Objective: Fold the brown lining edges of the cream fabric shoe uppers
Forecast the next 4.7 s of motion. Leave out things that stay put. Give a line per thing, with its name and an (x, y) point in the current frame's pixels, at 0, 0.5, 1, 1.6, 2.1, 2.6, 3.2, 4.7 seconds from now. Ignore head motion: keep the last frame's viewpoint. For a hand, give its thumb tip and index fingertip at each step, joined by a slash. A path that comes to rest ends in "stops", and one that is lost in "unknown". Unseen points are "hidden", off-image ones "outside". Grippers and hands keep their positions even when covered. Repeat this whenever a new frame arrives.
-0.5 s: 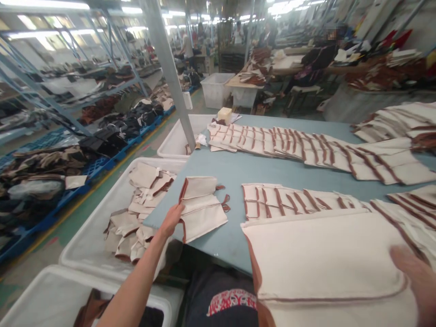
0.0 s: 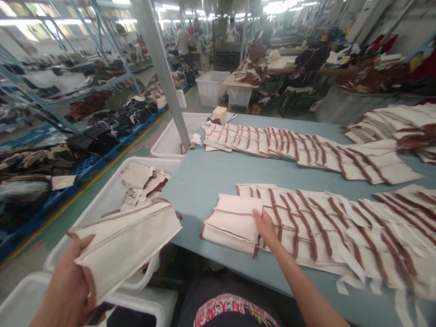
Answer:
cream shoe upper with brown lining: (195, 223) (195, 248) (273, 254) outside outside outside outside outside
right hand: (251, 207)/(252, 208) (242, 254)/(249, 220) (314, 250)/(295, 249) outside outside outside outside outside

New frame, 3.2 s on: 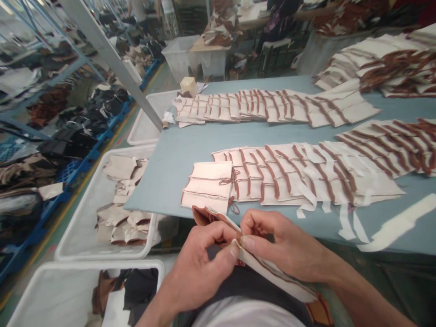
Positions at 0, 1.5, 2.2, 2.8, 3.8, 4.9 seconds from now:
cream shoe upper with brown lining: (252, 259) (251, 267) (250, 256) (238, 235) (224, 222) (232, 230)
left hand: (238, 245)/(237, 259) (237, 236)/(225, 247) (231, 230)/(230, 241) (234, 221)/(237, 230) (218, 202)/(219, 216) (219, 225)/(221, 238)
right hand: (242, 240)/(252, 246) (237, 218)/(234, 228) (241, 229)/(235, 226) (239, 214)/(243, 221) (228, 210)/(233, 222) (233, 218)/(235, 228)

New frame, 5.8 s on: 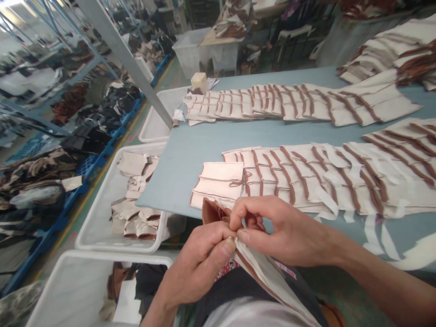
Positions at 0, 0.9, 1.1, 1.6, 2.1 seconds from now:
cream shoe upper with brown lining: (251, 259) (254, 280) (255, 286) (253, 301) (236, 307)
left hand: (234, 242)/(235, 260) (237, 255)/(228, 275) (238, 262)/(227, 281) (239, 269)/(221, 290) (219, 265)/(200, 287)
right hand: (241, 231)/(234, 234) (248, 239)/(242, 251) (251, 244)/(247, 258) (244, 254)/(245, 266) (225, 248)/(241, 271)

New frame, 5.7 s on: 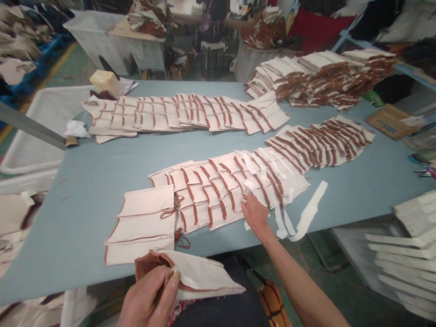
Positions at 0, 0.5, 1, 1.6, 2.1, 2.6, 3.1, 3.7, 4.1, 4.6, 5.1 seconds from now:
cream shoe upper with brown lining: hidden (191, 271) (182, 260) (151, 300) outside outside outside outside outside outside outside
white fabric strip: (253, 189) (250, 192) (251, 197) (186, 235) (127, 292) (120, 315) outside outside outside outside outside
right hand: (242, 204)/(245, 198) (244, 208)/(246, 204) (244, 208)/(247, 209) (181, 236)/(178, 239) (148, 291)/(136, 301) (134, 317)/outside outside/(173, 322) outside outside outside outside

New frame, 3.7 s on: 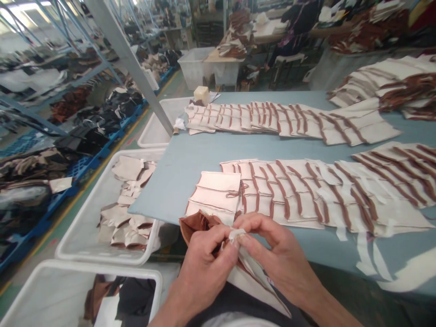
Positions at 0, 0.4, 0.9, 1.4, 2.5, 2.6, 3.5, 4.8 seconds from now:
cream shoe upper with brown lining: (242, 271) (245, 278) (236, 261) (229, 249) (230, 259) (228, 257) (226, 248) (229, 258)
white fabric strip: (242, 241) (259, 257) (257, 260) (246, 251) (238, 254) (237, 252) (246, 251) (246, 263)
left hand: (238, 238)/(240, 253) (237, 257)/(223, 259) (230, 248)/(230, 267) (234, 227)/(236, 249) (231, 236)/(222, 260) (230, 235)/(222, 258) (238, 250)/(241, 254) (228, 259)/(236, 274)
right hand: (242, 234)/(241, 241) (270, 270)/(264, 275) (248, 242)/(253, 257) (253, 240)/(256, 259) (243, 241)/(247, 253) (244, 239)/(247, 250) (247, 242)/(249, 253) (243, 253)/(254, 268)

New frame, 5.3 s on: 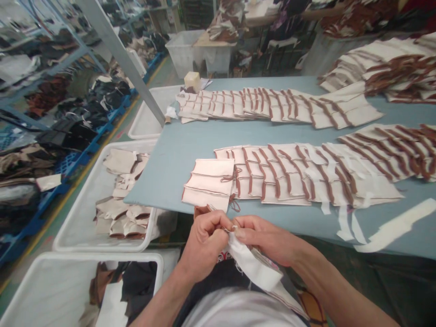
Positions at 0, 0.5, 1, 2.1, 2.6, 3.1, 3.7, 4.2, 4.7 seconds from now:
cream shoe upper with brown lining: (249, 262) (246, 270) (230, 256) (230, 224) (229, 223) (232, 221) (235, 226) (232, 227) (230, 230)
white fabric strip: (253, 263) (253, 261) (246, 268) (239, 241) (241, 243) (243, 243) (242, 246) (239, 246) (233, 246)
left hand: (225, 237)/(228, 242) (226, 235)/(228, 236) (211, 235)/(229, 241) (217, 221)/(230, 213) (221, 216)/(231, 223) (228, 219)/(225, 231) (238, 221)/(216, 236) (226, 222)/(217, 237) (229, 219)/(213, 239)
right hand: (233, 231)/(239, 243) (242, 206)/(252, 225) (222, 232)/(241, 229) (233, 212)/(253, 228) (240, 213)/(250, 230) (243, 215)/(244, 229) (237, 217)/(243, 235) (239, 216)/(238, 231) (236, 218)/(238, 233)

